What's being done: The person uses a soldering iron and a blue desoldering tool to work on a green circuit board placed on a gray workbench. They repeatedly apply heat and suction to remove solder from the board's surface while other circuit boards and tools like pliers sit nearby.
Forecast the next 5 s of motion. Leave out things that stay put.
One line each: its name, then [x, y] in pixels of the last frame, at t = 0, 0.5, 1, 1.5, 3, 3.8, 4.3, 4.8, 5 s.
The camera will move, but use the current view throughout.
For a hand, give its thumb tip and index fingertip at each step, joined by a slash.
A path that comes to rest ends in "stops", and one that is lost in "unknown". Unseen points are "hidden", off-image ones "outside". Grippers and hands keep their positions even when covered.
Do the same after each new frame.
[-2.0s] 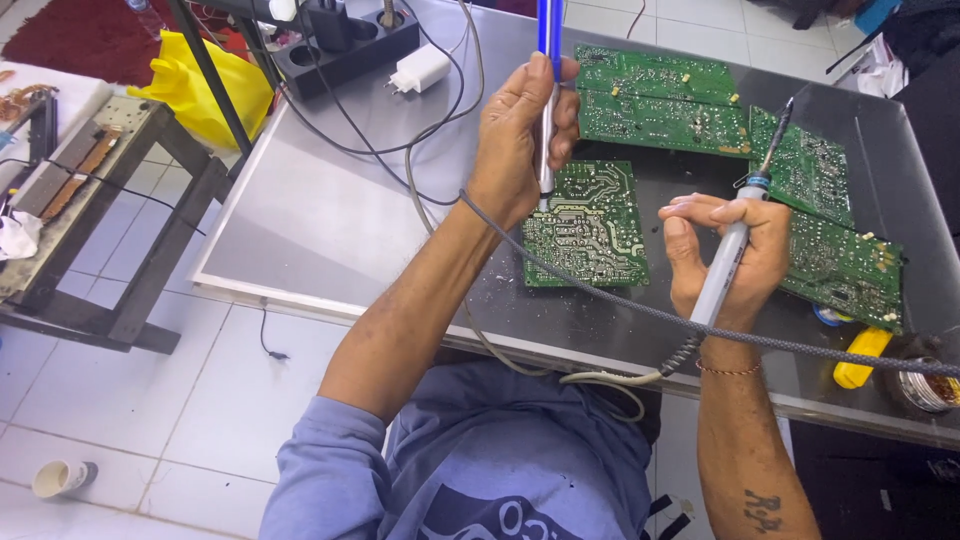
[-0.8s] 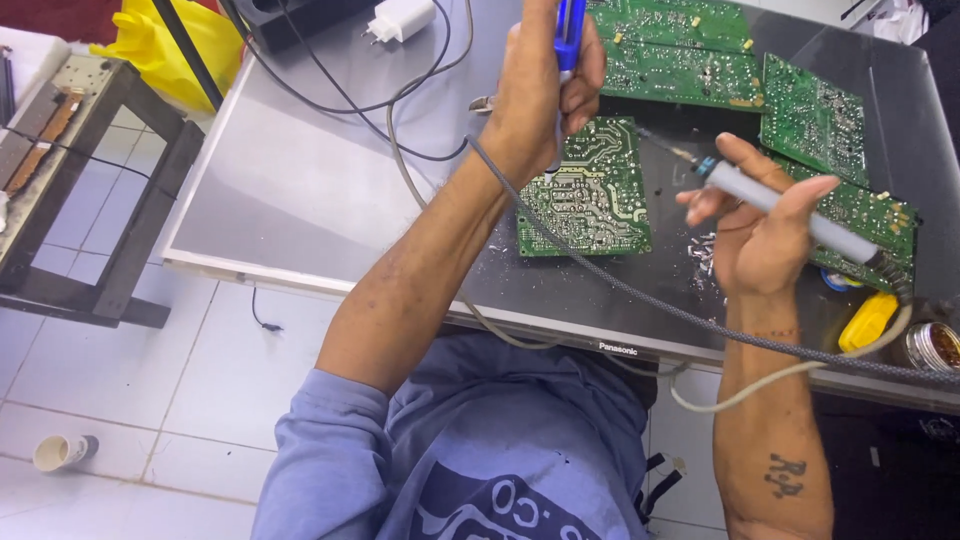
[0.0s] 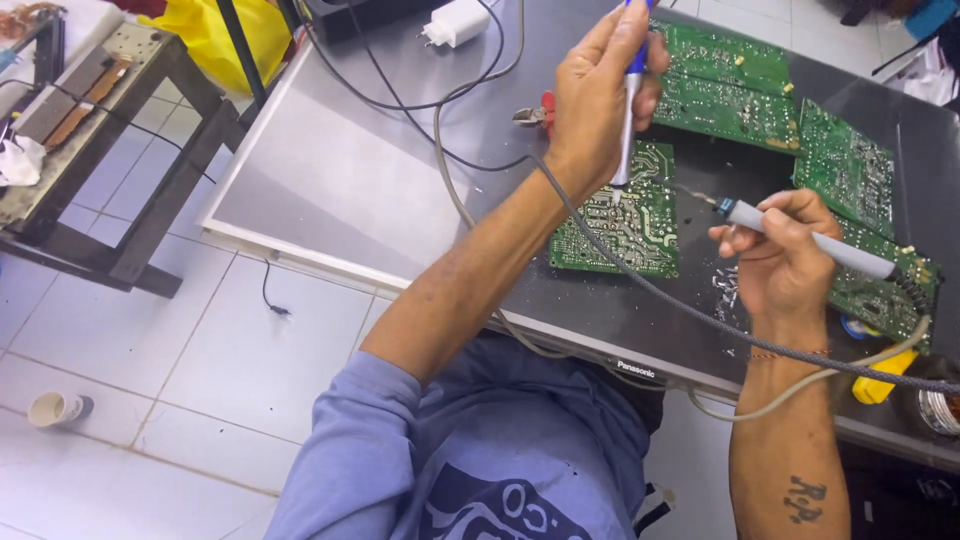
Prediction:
gray soldering iron: [795, 235] [789, 238] [762, 247] [759, 247] [755, 257] [756, 252] [760, 254] [779, 255] [783, 255]
blue and silver desoldering pump: [633, 87] [581, 103] [577, 113] [583, 110] [584, 112] [556, 123] [580, 151] [598, 151] [587, 155]
small square green circuit board: [617, 208] [617, 208] [617, 208] [617, 208] [617, 208] [617, 208] [638, 205] [649, 212] [645, 209]
left hand: [640, 13]/[659, 30] [607, 79]/[586, 70] [604, 98]/[584, 103] [613, 104]/[590, 103] [615, 103]/[588, 106] [599, 102]/[568, 93] [609, 167]/[594, 134] [631, 171]/[617, 139] [618, 168]/[602, 138]
right hand: [764, 217]/[763, 209] [753, 216]/[753, 225] [730, 230]/[734, 233] [724, 227]/[729, 231] [721, 239]/[730, 245] [719, 233]/[724, 233] [726, 230]/[734, 233] [742, 231]/[744, 232] [744, 232]/[749, 231]

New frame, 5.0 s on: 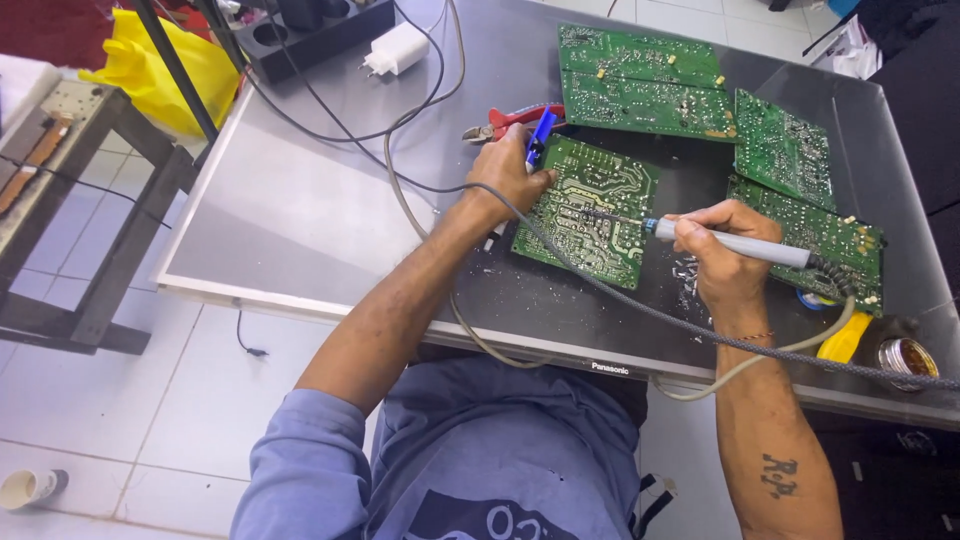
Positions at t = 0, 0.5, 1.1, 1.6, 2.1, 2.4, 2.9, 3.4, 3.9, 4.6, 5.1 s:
gray soldering iron: [717, 240] [711, 239] [711, 238] [705, 245] [677, 278] [633, 311] [753, 207] [730, 221] [729, 223] [638, 316] [699, 275]
left hand: [557, 175]/[538, 148] [558, 172]/[535, 160] [554, 170]/[533, 170] [557, 176]/[534, 163] [560, 178]/[539, 162] [560, 177]/[539, 164] [552, 168]/[536, 164] stops
right hand: [679, 223]/[684, 221] [679, 222]/[680, 225] [677, 222]/[680, 227] [673, 227]/[681, 230] [635, 250]/[647, 258] [603, 277]/[610, 280] [725, 193]/[728, 199] [698, 207]/[703, 213] [696, 208]/[697, 213] [609, 282]/[618, 286] [665, 248]/[672, 255]

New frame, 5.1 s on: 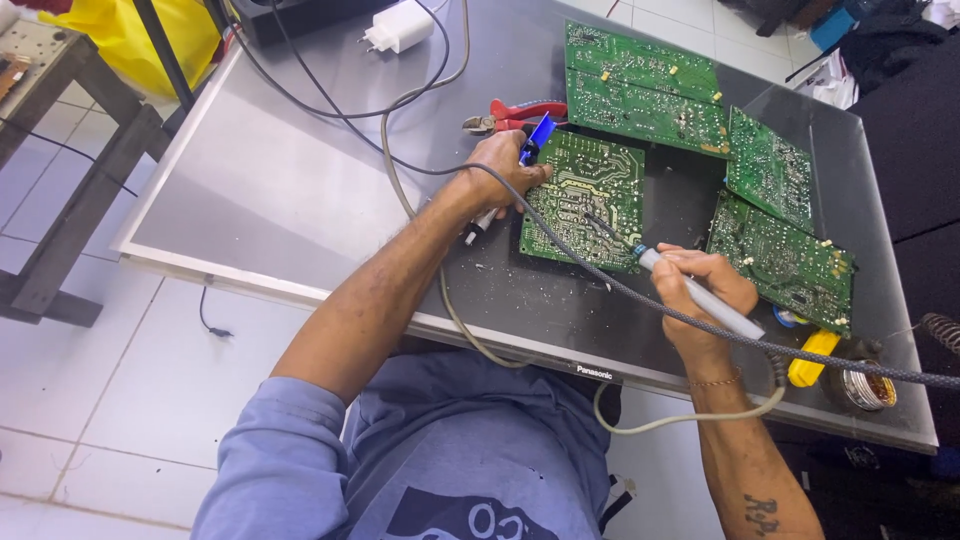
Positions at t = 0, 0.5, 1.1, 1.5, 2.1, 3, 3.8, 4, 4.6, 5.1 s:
gray soldering iron: [690, 287] [711, 258] [697, 276] [695, 273] [644, 314] [704, 266] [701, 265] [705, 257] stops
right hand: [660, 257]/[666, 265] [686, 233]/[689, 249] [666, 257]/[675, 258] [668, 254]/[675, 257] [615, 281]/[622, 282] [680, 240]/[681, 252] [678, 240]/[679, 250] [683, 234]/[687, 245] [685, 228]/[693, 240] [689, 233]/[697, 245]

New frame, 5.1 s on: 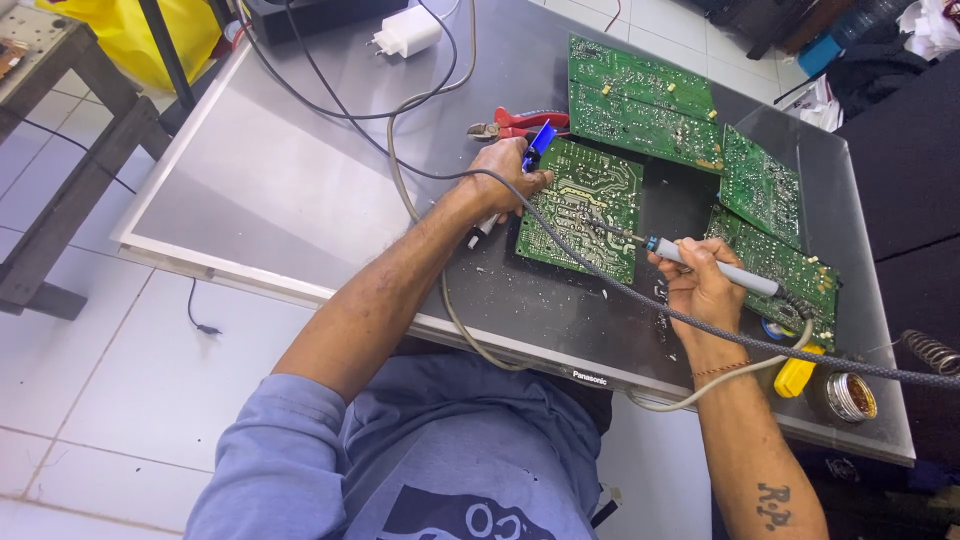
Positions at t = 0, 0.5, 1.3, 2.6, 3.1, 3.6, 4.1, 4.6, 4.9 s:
gray soldering iron: [703, 262] [702, 264] [649, 312] [642, 305] [649, 298] [668, 293] [683, 281] [692, 277] [690, 274]
right hand: [684, 245]/[692, 256] [684, 242]/[689, 254] [617, 281]/[627, 284] [614, 266]/[621, 279] [623, 262]/[629, 274] [642, 262]/[648, 273] [653, 250]/[659, 261] [668, 249]/[671, 261] [663, 248]/[667, 259]

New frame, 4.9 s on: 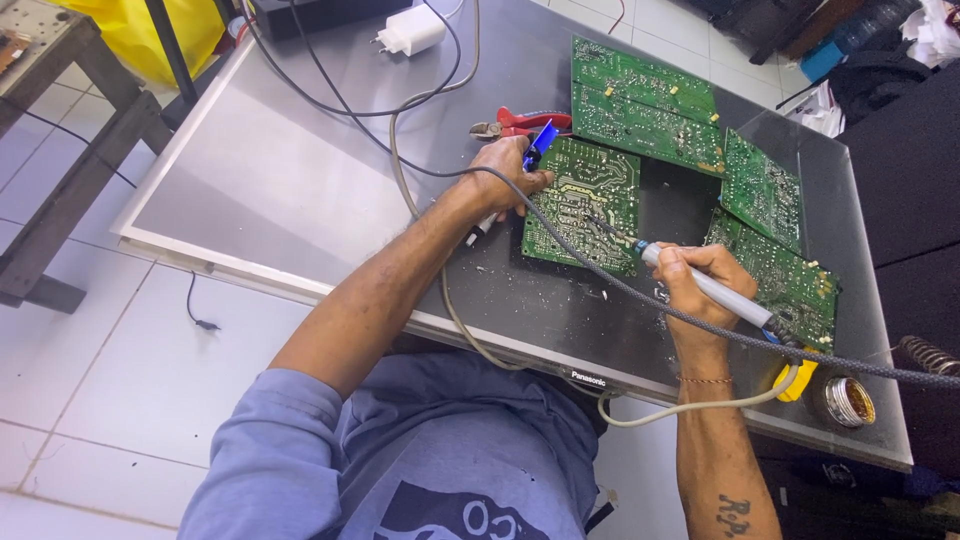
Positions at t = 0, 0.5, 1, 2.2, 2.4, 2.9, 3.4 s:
gray soldering iron: [693, 276] [710, 255] [710, 253] [708, 263] [708, 263] [705, 268] [657, 302]
right hand: [666, 250]/[670, 261] [683, 234]/[687, 246] [677, 235]/[685, 236] [681, 244]/[686, 245] [681, 244]/[685, 246] [674, 251]/[679, 251] [628, 270]/[638, 278]

